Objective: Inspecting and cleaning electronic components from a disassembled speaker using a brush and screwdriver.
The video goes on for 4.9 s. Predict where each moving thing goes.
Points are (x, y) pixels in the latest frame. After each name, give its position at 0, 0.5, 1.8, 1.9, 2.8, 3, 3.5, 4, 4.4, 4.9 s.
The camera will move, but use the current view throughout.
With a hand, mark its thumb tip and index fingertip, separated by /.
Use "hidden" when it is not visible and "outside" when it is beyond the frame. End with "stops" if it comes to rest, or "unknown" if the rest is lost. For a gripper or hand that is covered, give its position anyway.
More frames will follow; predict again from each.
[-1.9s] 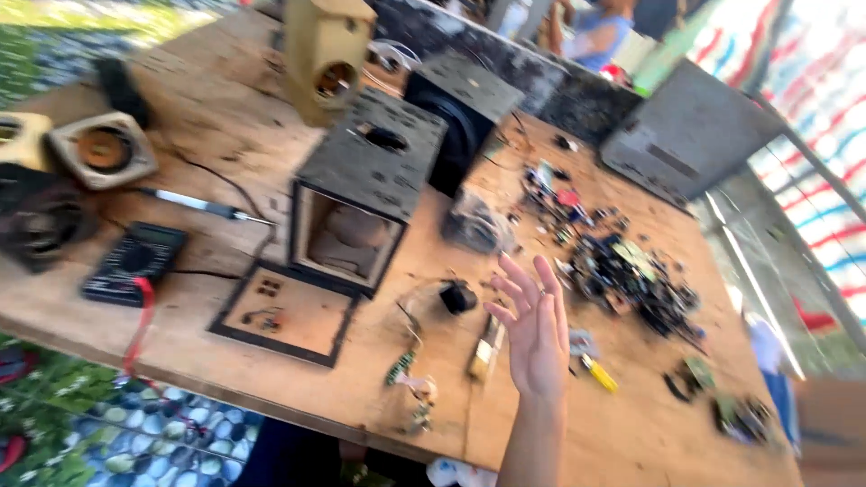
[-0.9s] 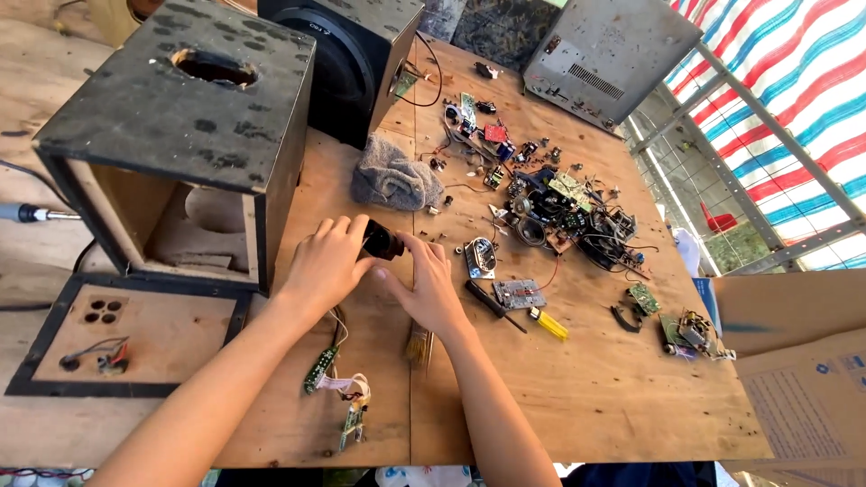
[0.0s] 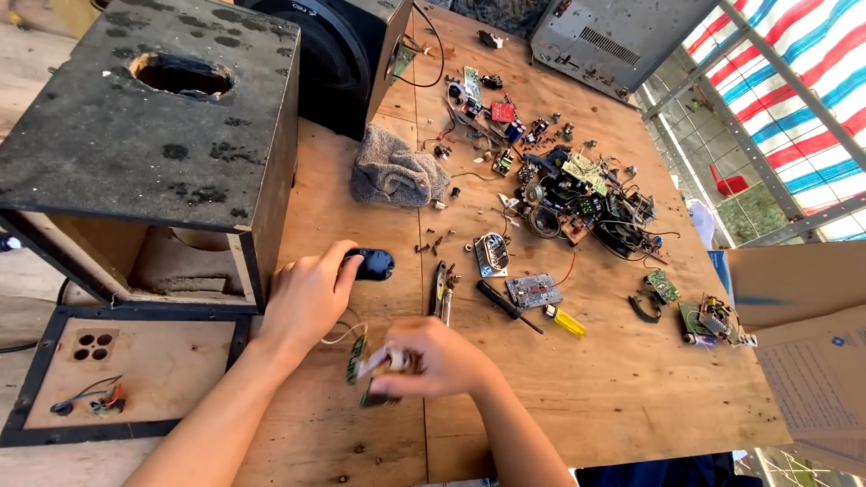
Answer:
black plastic speaker port housing with wires: (368, 264) (387, 228) (374, 238) (373, 239) (428, 261) (437, 264) (435, 274) (426, 279) stops
small green circuit boards with ribbon cable: (377, 376) (428, 278) (434, 384) stops
left hand: (356, 262)/(355, 252) (355, 250)/(372, 217) (365, 265)/(347, 224) (366, 266)/(347, 227) (397, 292)/(400, 253) (398, 289)/(406, 273) (398, 288)/(403, 293) (390, 285)/(398, 291) (384, 289)/(393, 297) (387, 293)/(389, 289)
right hand: (368, 387)/(381, 371) (430, 277)/(434, 260) (422, 303)/(406, 308) (427, 280)/(418, 281) (436, 284)/(453, 241) (437, 288)/(460, 248) (438, 284)/(441, 242) (424, 288)/(436, 243) (418, 294)/(428, 248) (428, 285)/(422, 253)

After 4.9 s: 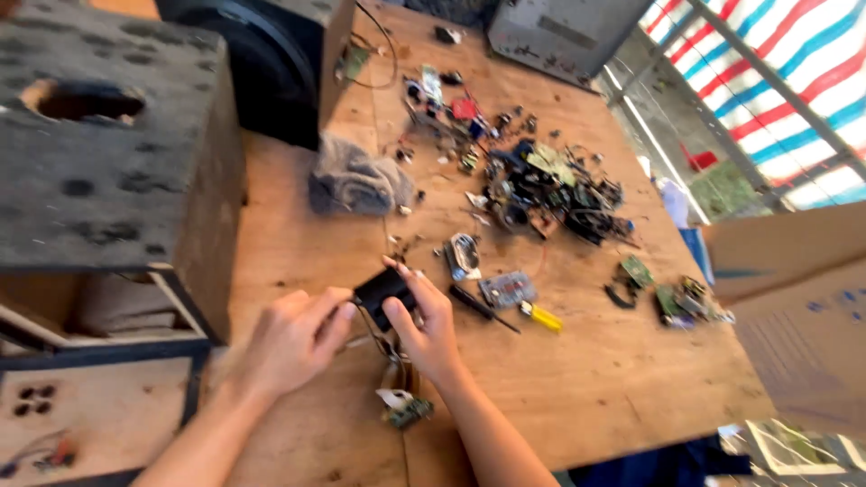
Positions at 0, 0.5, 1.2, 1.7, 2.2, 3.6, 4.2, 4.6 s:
black plastic speaker port housing with wires: (384, 295) (371, 308) (379, 312) (377, 308) (381, 307) (375, 300) (366, 301) (367, 301)
left hand: (349, 315)/(352, 311) (370, 331)/(364, 287) (373, 335)/(369, 295) (373, 330)/(362, 294) (377, 330)/(371, 287) (375, 325)/(368, 281) (359, 317)/(360, 279) (361, 318)/(358, 277)
right hand: (388, 304)/(382, 270) (390, 311)/(383, 279) (413, 295)/(403, 291) (406, 292)/(401, 284) (411, 289)/(405, 290) (421, 288)/(411, 283) (367, 327)/(375, 296) (367, 327)/(378, 295)

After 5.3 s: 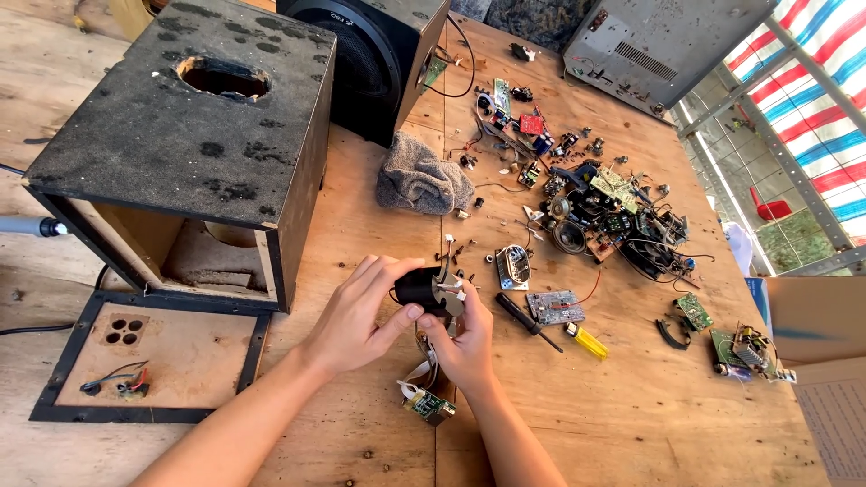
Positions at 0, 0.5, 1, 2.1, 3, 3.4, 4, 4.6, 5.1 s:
black plastic speaker port housing with wires: (426, 291) (427, 291) (428, 291) (415, 258) (414, 261) (411, 259) (414, 271) (417, 264) (426, 262)
paintbrush with black handle: (463, 337) (463, 337) (463, 337) (463, 337) (463, 337) (489, 306) (504, 268) (508, 264) (512, 259)
left hand: (420, 305)/(424, 263) (420, 306)/(425, 263) (421, 304)/(426, 261) (403, 281)/(401, 233) (404, 285)/(397, 238) (399, 283)/(392, 237) (408, 299)/(398, 263) (397, 284)/(401, 260) (398, 275)/(423, 262)
right hand: (422, 314)/(438, 286) (422, 314)/(437, 286) (423, 314)/(440, 283) (455, 280)/(450, 295) (454, 297)/(475, 295) (502, 282)/(495, 286) (531, 279)/(545, 271) (538, 275)/(551, 274) (530, 275)/(546, 274)

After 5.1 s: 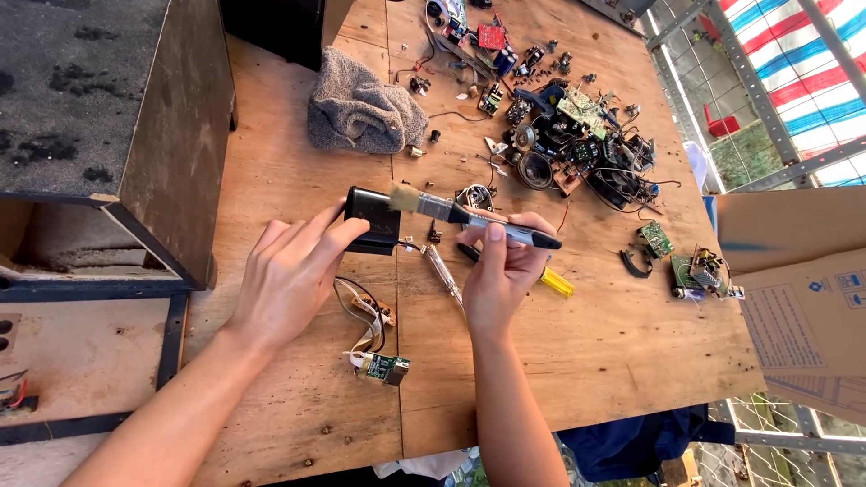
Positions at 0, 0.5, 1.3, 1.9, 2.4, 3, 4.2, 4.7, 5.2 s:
black plastic speaker port housing with wires: (371, 222) (356, 212) (349, 208) (346, 202) (352, 209) (365, 218) (359, 217) (374, 242) (435, 233)
paintbrush with black handle: (471, 218) (475, 219) (452, 224) (480, 237) (403, 278) stops
left hand: (339, 240)/(366, 224) (339, 242)/(333, 210) (337, 243)/(319, 204) (332, 241)/(314, 206) (337, 244)/(332, 213) (335, 242)/(354, 224) (339, 249)/(343, 219) (357, 259)/(357, 220) (357, 254)/(369, 252)
right hand: (494, 228)/(511, 224) (511, 222)/(517, 219) (501, 228)/(507, 221) (529, 244)/(523, 240) (420, 231)/(430, 213) (398, 246)/(396, 242) (467, 212)/(539, 175) (377, 270)/(395, 217) (465, 234)/(424, 226)

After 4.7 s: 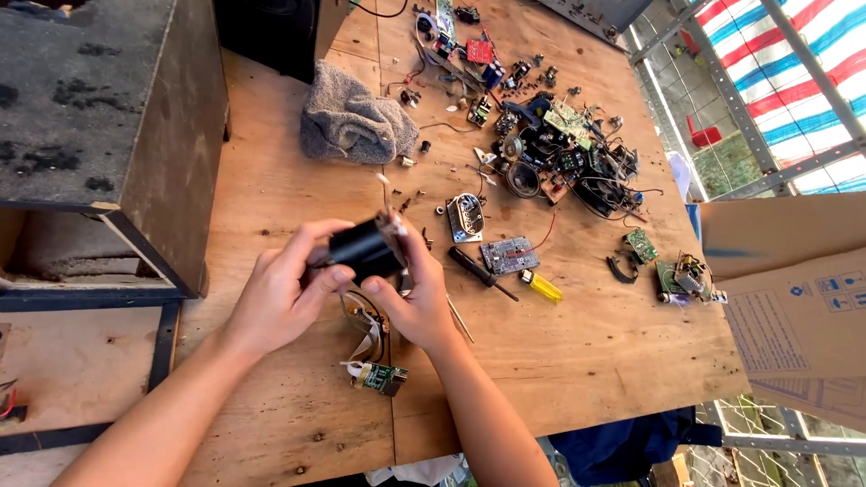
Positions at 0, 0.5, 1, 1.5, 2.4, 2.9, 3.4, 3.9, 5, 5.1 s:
black plastic speaker port housing with wires: (367, 249) (427, 240) (418, 248) (341, 272) (309, 234) (310, 218) (314, 218) (324, 222) (347, 178) (365, 186)
paintbrush with black handle: (395, 283) (395, 283) (395, 283) (395, 283) (411, 260) (436, 237) (384, 224) (380, 234) (397, 217) (395, 216)
left hand: (350, 265)/(350, 227) (350, 260)/(361, 258) (362, 279)/(361, 287) (364, 283)/(344, 248) (294, 219)/(278, 220) (290, 212)/(280, 198) (313, 224)/(307, 198) (322, 229)/(306, 194) (365, 193)/(338, 161) (373, 193)/(337, 174)
right hand: (370, 276)/(387, 224) (455, 241)/(415, 233) (454, 235)/(392, 255) (384, 261)/(373, 241) (413, 245)/(411, 231) (489, 225)/(507, 219) (430, 236)/(420, 226) (426, 244)/(414, 229) (419, 235)/(417, 256) (418, 232)/(415, 255)

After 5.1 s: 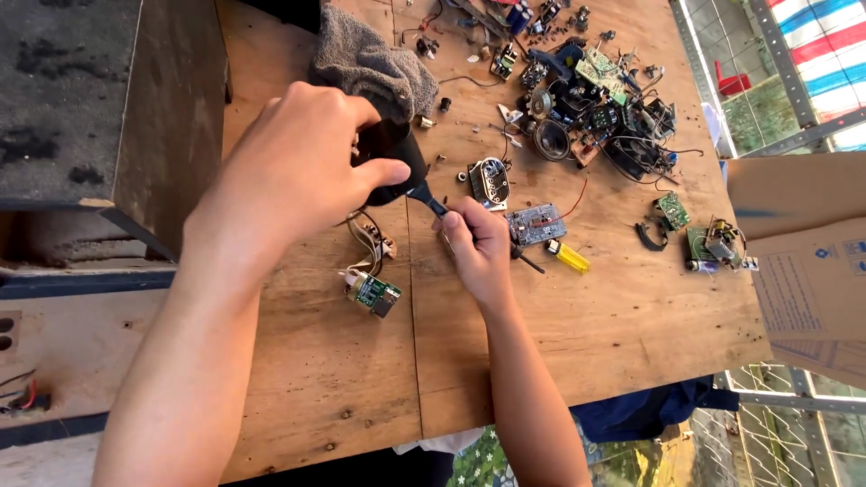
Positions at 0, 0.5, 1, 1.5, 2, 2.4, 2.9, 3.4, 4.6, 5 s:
black plastic speaker port housing with wires: (388, 160) (388, 155) (326, 219) (234, 299) (304, 265) (406, 138) (425, 144) (427, 155) (419, 135) (400, 129)
paintbrush with black handle: (426, 198) (416, 198) (452, 176) (490, 161) (511, 161) (470, 171) (444, 181) (460, 191) (433, 184) (435, 181)
left hand: (398, 168)/(356, 146) (402, 154)/(367, 161) (351, 242)/(308, 195) (342, 335)/(299, 299) (435, 257)/(367, 217) (412, 115)/(382, 130) (426, 132)/(422, 131) (436, 143)/(431, 128) (433, 123)/(405, 100) (411, 119)/(394, 98)
right hand: (446, 210)/(441, 233) (449, 205)/(441, 228) (476, 198)/(469, 219) (514, 191)/(494, 204) (534, 188)/(509, 199) (497, 196)/(487, 194) (451, 205)/(436, 195) (471, 204)/(448, 201) (443, 201)/(433, 194) (446, 200)/(437, 196)

